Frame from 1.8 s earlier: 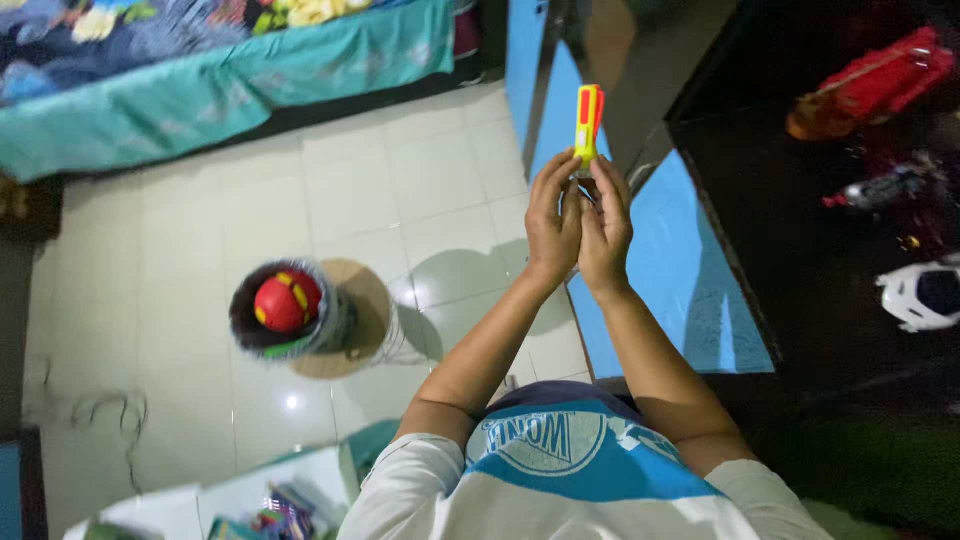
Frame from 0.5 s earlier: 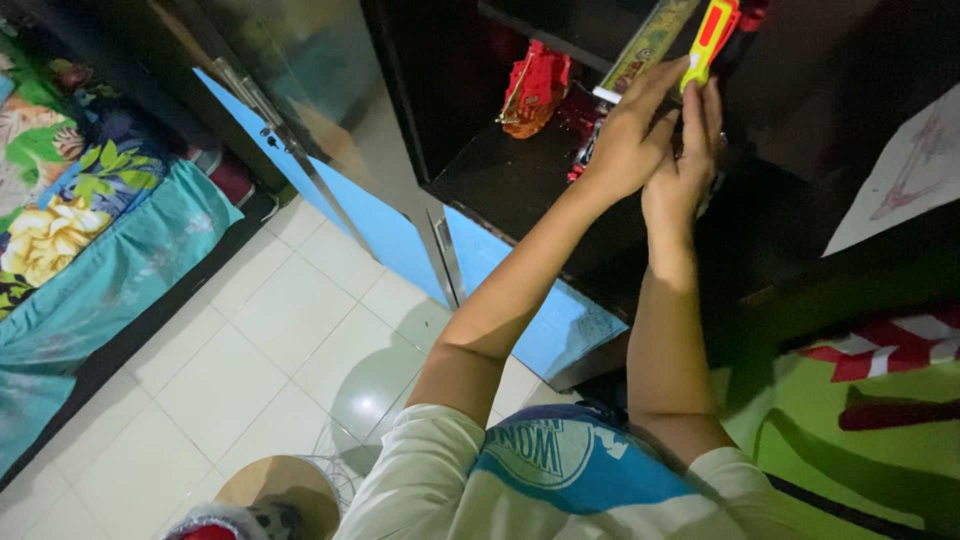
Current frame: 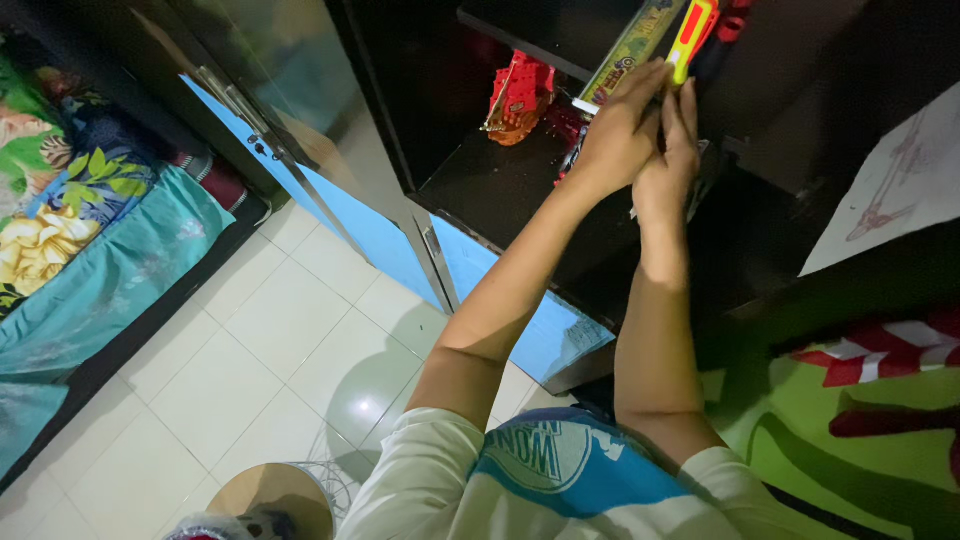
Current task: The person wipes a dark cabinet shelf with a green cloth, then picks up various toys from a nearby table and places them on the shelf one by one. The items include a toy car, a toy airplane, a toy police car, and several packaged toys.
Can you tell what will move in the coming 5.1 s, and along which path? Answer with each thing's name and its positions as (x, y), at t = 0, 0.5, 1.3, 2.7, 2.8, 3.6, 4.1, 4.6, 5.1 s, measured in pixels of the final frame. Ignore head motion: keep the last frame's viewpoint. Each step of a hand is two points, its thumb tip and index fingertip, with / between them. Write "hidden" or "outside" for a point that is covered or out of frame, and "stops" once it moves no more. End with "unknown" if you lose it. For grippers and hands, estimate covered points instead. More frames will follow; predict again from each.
left hand: (654, 115)/(663, 65) (656, 119)/(666, 68) (536, 206)/(531, 169) (245, 504)/(226, 493) outside outside outside outside outside
right hand: (650, 115)/(673, 78) (643, 120)/(664, 83) (549, 207)/(547, 172) (251, 495)/(233, 482) outside/(204, 532) outside outside outside outside

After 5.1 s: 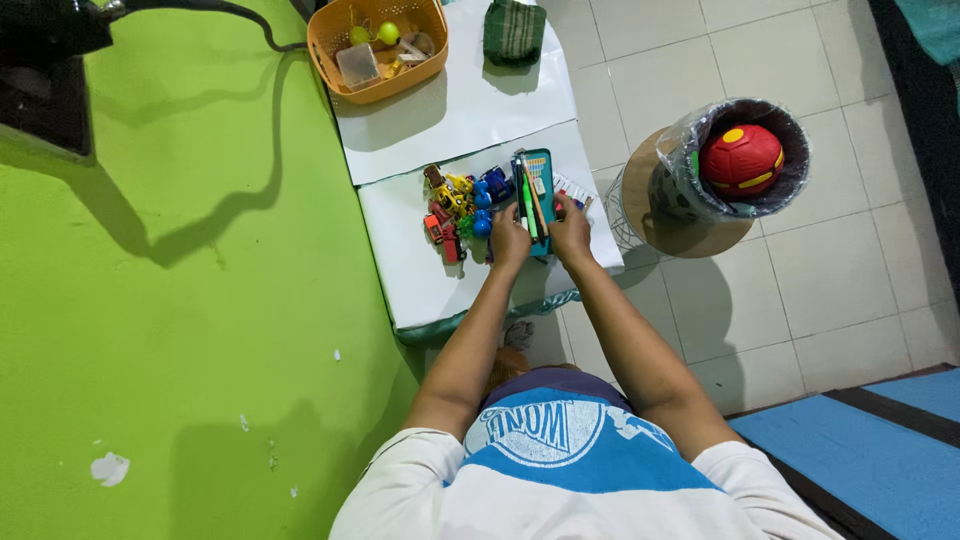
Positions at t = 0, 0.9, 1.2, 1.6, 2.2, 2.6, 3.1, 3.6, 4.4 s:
teal stationery pack with pens: (534, 197) (683, 213) (808, 265) outside outside outside outside outside outside
left hand: (516, 221)/(517, 200) (632, 228)/(642, 199) (721, 259)/(744, 231) (859, 340)/(898, 318) outside outside outside outside outside
right hand: (551, 225)/(555, 195) (675, 239)/(690, 209) (766, 283)/(792, 255) (910, 383)/(953, 363) outside outside outside outside outside

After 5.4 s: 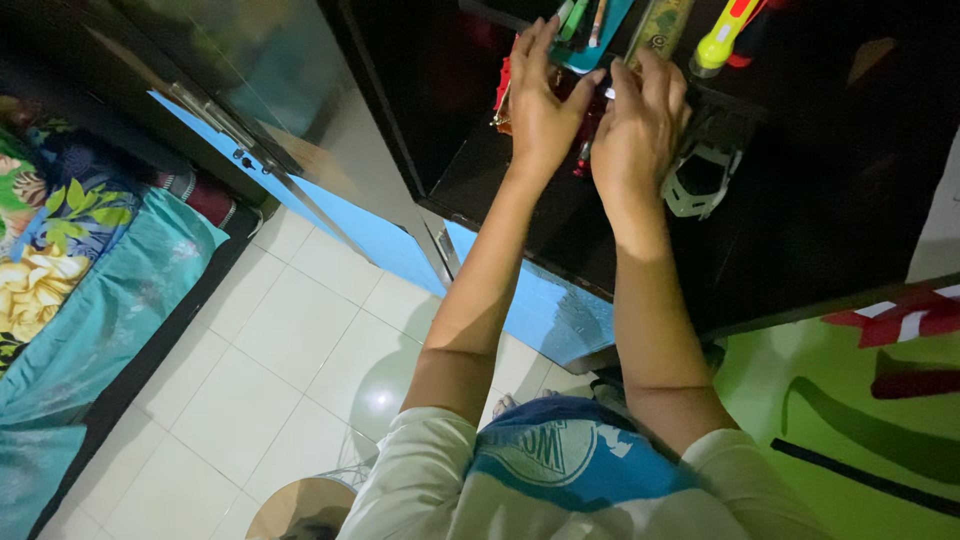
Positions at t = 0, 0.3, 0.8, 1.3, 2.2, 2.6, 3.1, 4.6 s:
teal stationery pack with pens: (585, 29) (584, 17) (593, 11) (618, 23) (618, 23) hidden hidden hidden
left hand: (597, 76)/(552, 17) (600, 56)/outside (604, 57)/outside (556, 118)/(520, 73) (400, 368)/(370, 347) (300, 525)/(264, 515) outside outside
right hand: (614, 102)/(614, 64) (624, 92)/(616, 54) (613, 93)/(609, 48) (580, 135)/(579, 95) (408, 366)/(396, 336) (311, 514)/(289, 491) outside outside

